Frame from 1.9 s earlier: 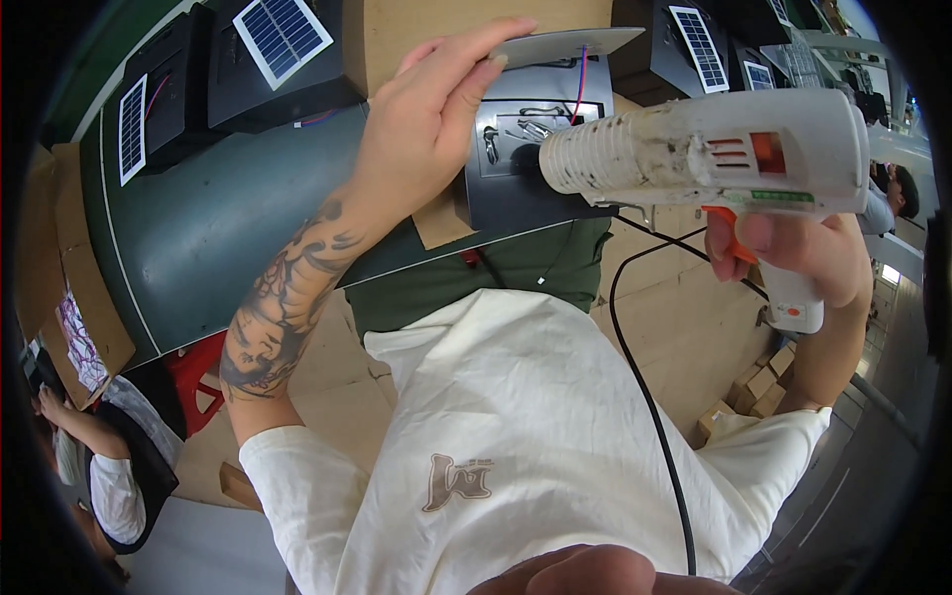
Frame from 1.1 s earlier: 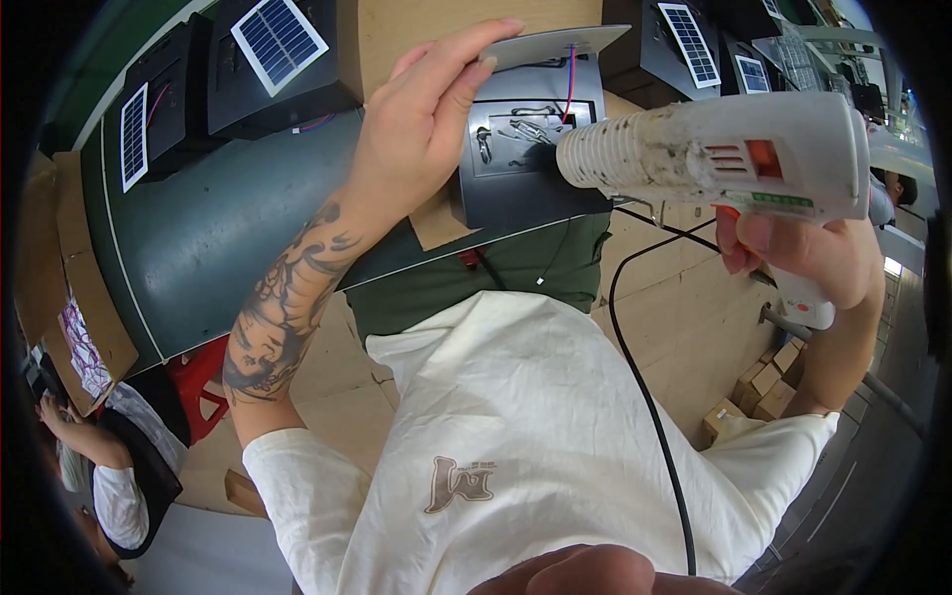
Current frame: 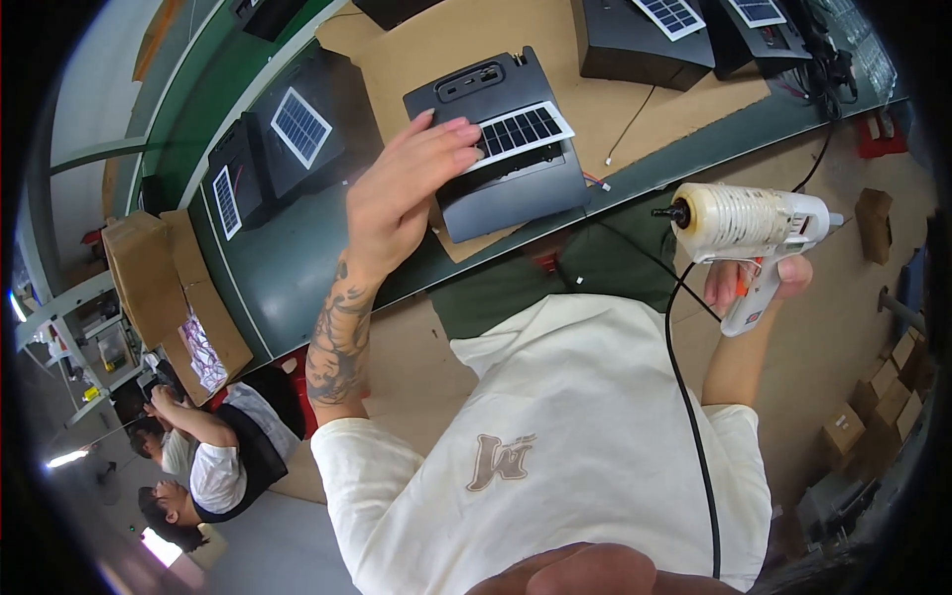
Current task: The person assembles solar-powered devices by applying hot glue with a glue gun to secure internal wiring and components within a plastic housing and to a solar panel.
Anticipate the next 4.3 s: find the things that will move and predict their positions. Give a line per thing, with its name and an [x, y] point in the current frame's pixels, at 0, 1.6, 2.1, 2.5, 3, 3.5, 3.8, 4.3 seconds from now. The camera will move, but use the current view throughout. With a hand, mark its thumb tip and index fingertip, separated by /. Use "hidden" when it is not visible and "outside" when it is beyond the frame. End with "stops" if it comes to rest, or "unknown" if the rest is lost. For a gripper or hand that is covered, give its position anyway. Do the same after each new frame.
white hot glue gun: [756, 235] [727, 241] [711, 227] [721, 213] [744, 214] [709, 183] [733, 81] [699, 34]
black plastic housing: [498, 149] [498, 149] [478, 157] [476, 157] [430, 154] [486, 131] [512, 131] [556, 154]
small white-framed solar panel: [510, 135] [473, 168] [465, 170] [471, 163] hidden hidden hidden hidden
left hand: [440, 170]/[474, 151] [512, 253]/[548, 194] [537, 244]/[464, 148] [533, 223]/[475, 149] [323, 236]/[372, 149] [386, 174]/[471, 118] [414, 171]/[505, 132] [476, 197]/[534, 161]
right hand: [788, 270]/[744, 270] [751, 277]/[709, 256] [743, 269]/[704, 261] [750, 263]/[710, 258] [755, 280]/[718, 261] [744, 266]/[680, 207] [774, 196]/[704, 178] [760, 148]/[666, 112]

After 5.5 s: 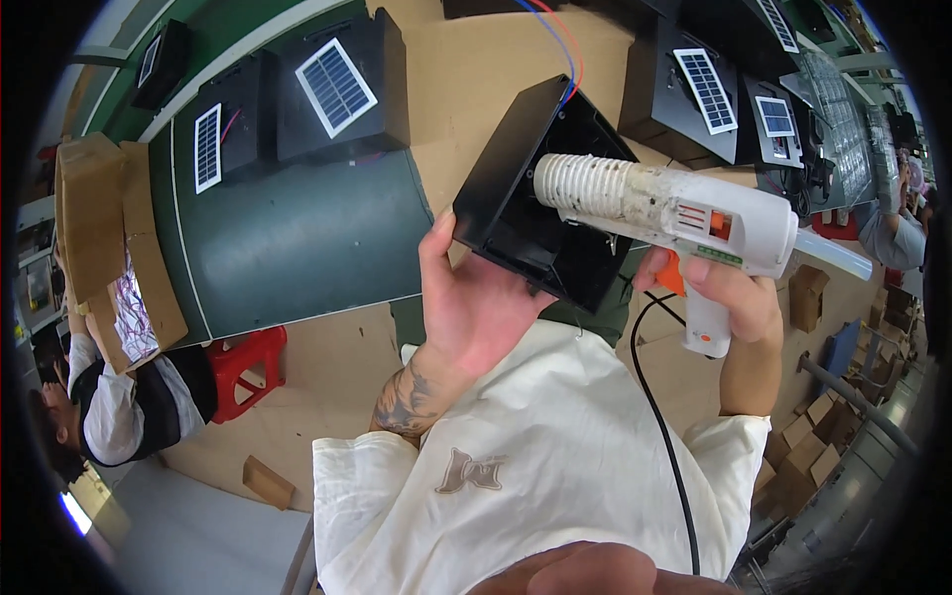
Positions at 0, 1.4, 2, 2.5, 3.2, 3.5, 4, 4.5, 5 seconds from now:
white hot glue gun: [677, 216] [664, 239] [672, 253] [751, 304] [739, 282] [732, 268] [710, 296] [709, 290] [697, 288]
black plastic housing: [547, 193] [537, 199] [529, 209] outside outside stops
black plastic housing: [161, 62] [161, 62] [161, 62] [161, 62] [161, 62] [161, 62] [161, 62] [161, 62] outside
small white-framed solar panel: [150, 58] [150, 58] [150, 58] [150, 58] [150, 58] [150, 58] [150, 58] [150, 58] outside
left hand: [441, 210]/[532, 186] [433, 222]/[518, 193] [431, 252]/[496, 212] [139, 15]/outside outside outside outside outside outside
right hand: [693, 273]/[660, 207] [666, 288]/[651, 242] [684, 306]/[653, 226] [769, 335]/[738, 305] [743, 295]/[721, 288] [743, 286]/[713, 279] [713, 329]/[693, 311] [709, 301]/[678, 309] [705, 307]/[674, 310]

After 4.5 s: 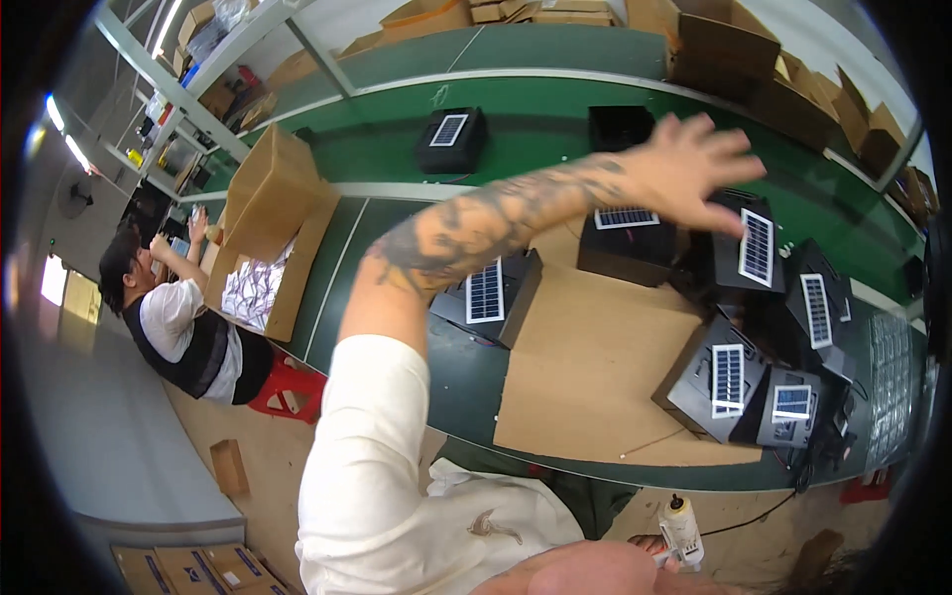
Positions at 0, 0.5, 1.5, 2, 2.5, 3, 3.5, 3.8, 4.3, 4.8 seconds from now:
white hot glue gun: [681, 531] [670, 525] [650, 538] [654, 523] [651, 525] [629, 512] [620, 489] [619, 491] [625, 502] [607, 511]
black plastic housing: [451, 140] [461, 142] [573, 417] [562, 429] stops
small white-framed solar panel: [448, 129] [462, 123] [562, 437] [542, 445] [515, 409] [546, 409] [547, 413] [549, 414] [544, 413] [539, 411]
left hand: [720, 226]/[738, 160] [482, 141]/[463, 102] [553, 471]/[595, 409] [514, 480]/[580, 455] [489, 461]/[545, 378] [511, 444]/[563, 379] stops
right hand: [678, 540]/[647, 537] [670, 543]/[641, 536] [653, 563]/[625, 558] [653, 557]/[629, 538] [628, 579]/[631, 527] [634, 557]/[630, 503] [619, 525]/[635, 484] [616, 524]/[637, 485] [622, 538]/[650, 495] [586, 552]/[620, 510]

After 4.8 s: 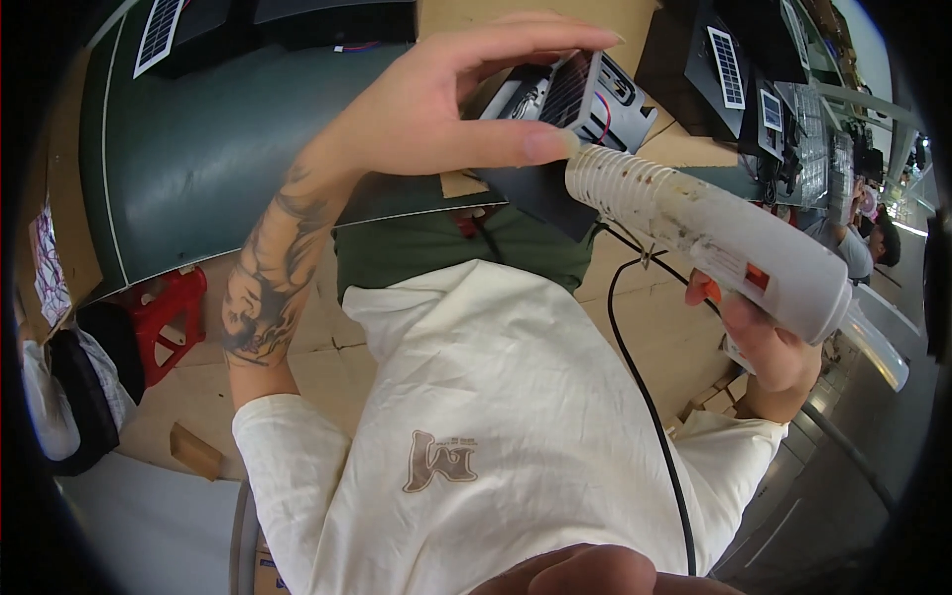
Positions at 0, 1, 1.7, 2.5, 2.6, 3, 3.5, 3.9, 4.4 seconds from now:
white hot glue gun: [714, 241] [722, 206] [725, 193] [736, 213] [725, 212] [746, 162] [720, 263] [664, 276] [648, 275]
small white-framed solar panel: [570, 92] [585, 38] [591, 41] [600, 45] [585, 50] [600, 45] [559, 67] [594, 107] [566, 148]
left hand: [552, 161]/[593, 38] [567, 112]/[615, 8] [569, 130]/[638, 18] [572, 143]/[638, 23] [567, 143]/[632, 23] [586, 93]/[617, 8] [540, 88]/[586, 13] [572, 148]/[619, 41] [516, 174]/[595, 165]
right hand: [726, 312]/[723, 237] [737, 283]/[731, 189] [745, 268]/[735, 188] [743, 284]/[743, 208] [739, 285]/[739, 207] [766, 214]/[733, 204] [753, 300]/[702, 275] [696, 307]/[656, 279] [679, 309]/[641, 284]

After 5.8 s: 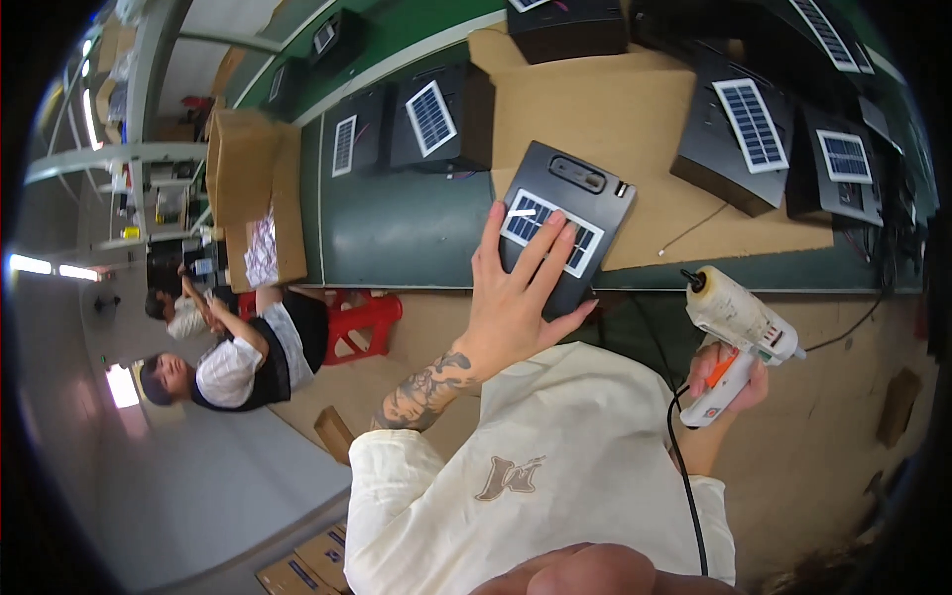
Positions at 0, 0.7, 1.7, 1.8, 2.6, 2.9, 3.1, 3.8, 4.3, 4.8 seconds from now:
white hot glue gun: [739, 327] [715, 316] [669, 251] [669, 252] [678, 263] [683, 265] [686, 270] [696, 303] [760, 255] [801, 175]
black plastic housing: [562, 228] [570, 189] [583, 206] [583, 207] [569, 220] [569, 224] [569, 226] [589, 208] [604, 227] [619, 276]
left hand: [578, 302]/[567, 228] [483, 184]/[549, 171] [508, 195]/[567, 183] [508, 195]/[566, 183] [500, 203]/[557, 184] [498, 205]/[554, 186] [499, 207]/[555, 188] [510, 205]/[567, 192] [501, 227]/[562, 210] [536, 259]/[589, 253]
right hand: [764, 365]/[724, 351] [751, 382]/[688, 311] [663, 298]/[669, 263] [660, 301]/[671, 263] [660, 301]/[711, 276] [660, 297]/[722, 279] [666, 299]/[728, 283] [720, 348]/[707, 290] [778, 307]/[722, 268] [849, 237]/[772, 162]

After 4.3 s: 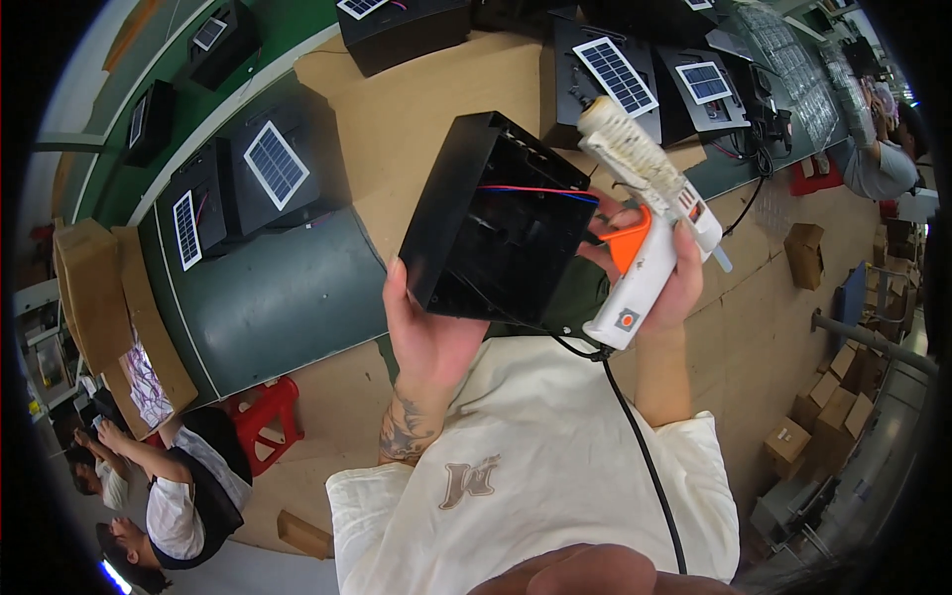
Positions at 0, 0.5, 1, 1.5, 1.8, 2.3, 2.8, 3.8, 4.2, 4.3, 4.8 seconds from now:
white hot glue gun: [657, 190] [694, 110] [657, 93] [711, 283] [715, 263] [687, 263] [669, 288] [632, 300] [635, 287] [631, 287] [621, 288]
black plastic housing: [498, 220] [524, 263] [492, 287] outside outside outside outside hidden hidden hidden hidden
black plastic housing: [223, 45] [223, 45] [223, 45] [223, 45] [223, 45] [223, 45] outside [450, 214] stops
small white-framed solar panel: [208, 33] [208, 33] [208, 33] [208, 33] [208, 33] [208, 33] [208, 33] [208, 33] [436, 226] [434, 230] [403, 206]
left hand: [385, 261]/[442, 219] [430, 280]/[480, 253] [402, 290]/[465, 262] [185, 28]/outside outside outside outside [446, 290]/[461, 182] [446, 275]/[463, 192] [436, 274]/[455, 199] [384, 250]/[428, 230]
right hand: [690, 228]/[624, 215] [750, 149]/[663, 106] [732, 141]/[638, 101] [734, 307]/[690, 286] [727, 289]/[705, 284] [705, 282]/[681, 287] [686, 310]/[658, 315] [661, 313]/[611, 300] [660, 310]/[623, 307] [659, 309]/[622, 308] [654, 310]/[614, 311]

